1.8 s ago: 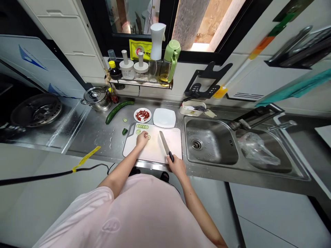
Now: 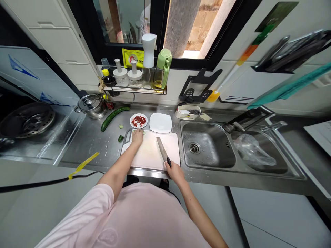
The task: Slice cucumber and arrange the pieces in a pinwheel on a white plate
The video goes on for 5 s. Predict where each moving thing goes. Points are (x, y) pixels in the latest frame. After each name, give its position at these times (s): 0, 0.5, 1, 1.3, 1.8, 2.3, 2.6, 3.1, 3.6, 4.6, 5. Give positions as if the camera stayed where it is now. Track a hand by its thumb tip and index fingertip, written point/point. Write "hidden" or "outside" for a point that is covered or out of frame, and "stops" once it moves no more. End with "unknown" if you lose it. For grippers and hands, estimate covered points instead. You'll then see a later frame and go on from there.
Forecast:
black-handled kitchen knife: (163, 152) (164, 151) (163, 151) (163, 151) (155, 154) stops
round cucumber slice: (142, 132) (149, 138) (148, 140) stops
left hand: (143, 134)/(143, 132) (147, 138)/(147, 137) (146, 140)/(146, 140) stops
right hand: (166, 162)/(168, 165) (166, 162)/(168, 165) (166, 162)/(168, 165) (166, 162)/(168, 165) (159, 164)/(163, 167) stops

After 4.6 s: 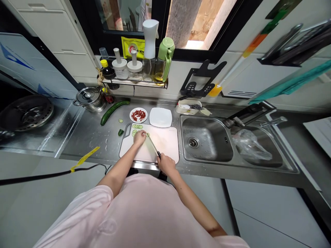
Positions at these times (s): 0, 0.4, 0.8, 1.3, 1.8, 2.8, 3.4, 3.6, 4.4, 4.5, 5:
black-handled kitchen knife: (154, 147) (155, 147) (154, 147) (155, 147) (156, 149) (155, 147) (156, 148) (157, 149) (158, 151) (159, 150) (164, 146)
right hand: (159, 157)/(161, 158) (159, 157)/(161, 158) (158, 156)/(161, 157) (159, 157)/(162, 158) (161, 159)/(163, 161) (159, 156)/(161, 157) (161, 159)/(163, 161) (161, 160)/(164, 162) (162, 162)/(165, 164) (163, 161)/(166, 163) (166, 157)/(169, 159)

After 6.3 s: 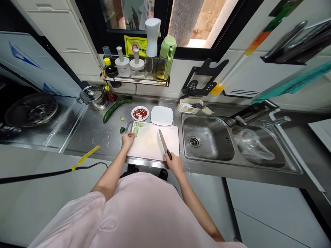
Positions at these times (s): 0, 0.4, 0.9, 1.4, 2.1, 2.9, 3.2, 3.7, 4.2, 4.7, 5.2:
black-handled kitchen knife: (164, 144) (165, 144) (165, 144) (164, 144) (165, 144) (164, 144) (157, 147) stops
round cucumber slice: (142, 125) (142, 125) (142, 125) (142, 125) (142, 125) (149, 134) stops
left hand: (134, 135)/(133, 135) (133, 134)/(132, 133) (133, 134)/(133, 134) (140, 127)/(140, 124) (141, 126)/(142, 124) (147, 132)/(147, 131) stops
right hand: (166, 154)/(169, 157) (166, 154)/(169, 158) (166, 154)/(169, 158) (166, 154)/(169, 158) (166, 155)/(168, 158) (165, 154)/(168, 157) (160, 157)/(163, 159) stops

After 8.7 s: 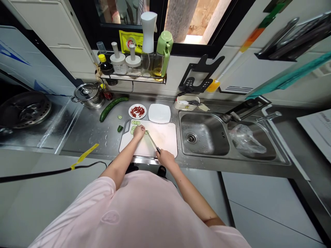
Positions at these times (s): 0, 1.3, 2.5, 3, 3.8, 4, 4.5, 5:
black-handled kitchen knife: (153, 143) (155, 145) (163, 140) stops
round cucumber slice: (146, 132) (147, 131) (147, 131) (147, 133) (132, 134) stops
left hand: (144, 130)/(144, 129) (143, 130)/(145, 129) (146, 134)/(146, 130) (146, 133)/(146, 132) (131, 135)/(131, 133) (131, 135)/(131, 132) (138, 127)/(137, 122) (137, 124)/(138, 122)
right hand: (157, 152)/(160, 154) (159, 155)/(161, 157) (164, 150)/(167, 153) (164, 152)/(167, 154) (164, 153)/(168, 152) stops

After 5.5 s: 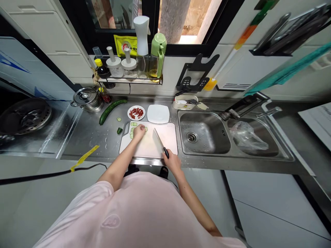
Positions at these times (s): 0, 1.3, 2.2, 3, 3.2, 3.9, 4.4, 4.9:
black-handled kitchen knife: (160, 143) (155, 145) (156, 144) (154, 142) (154, 142) (153, 141) (154, 142) (155, 144)

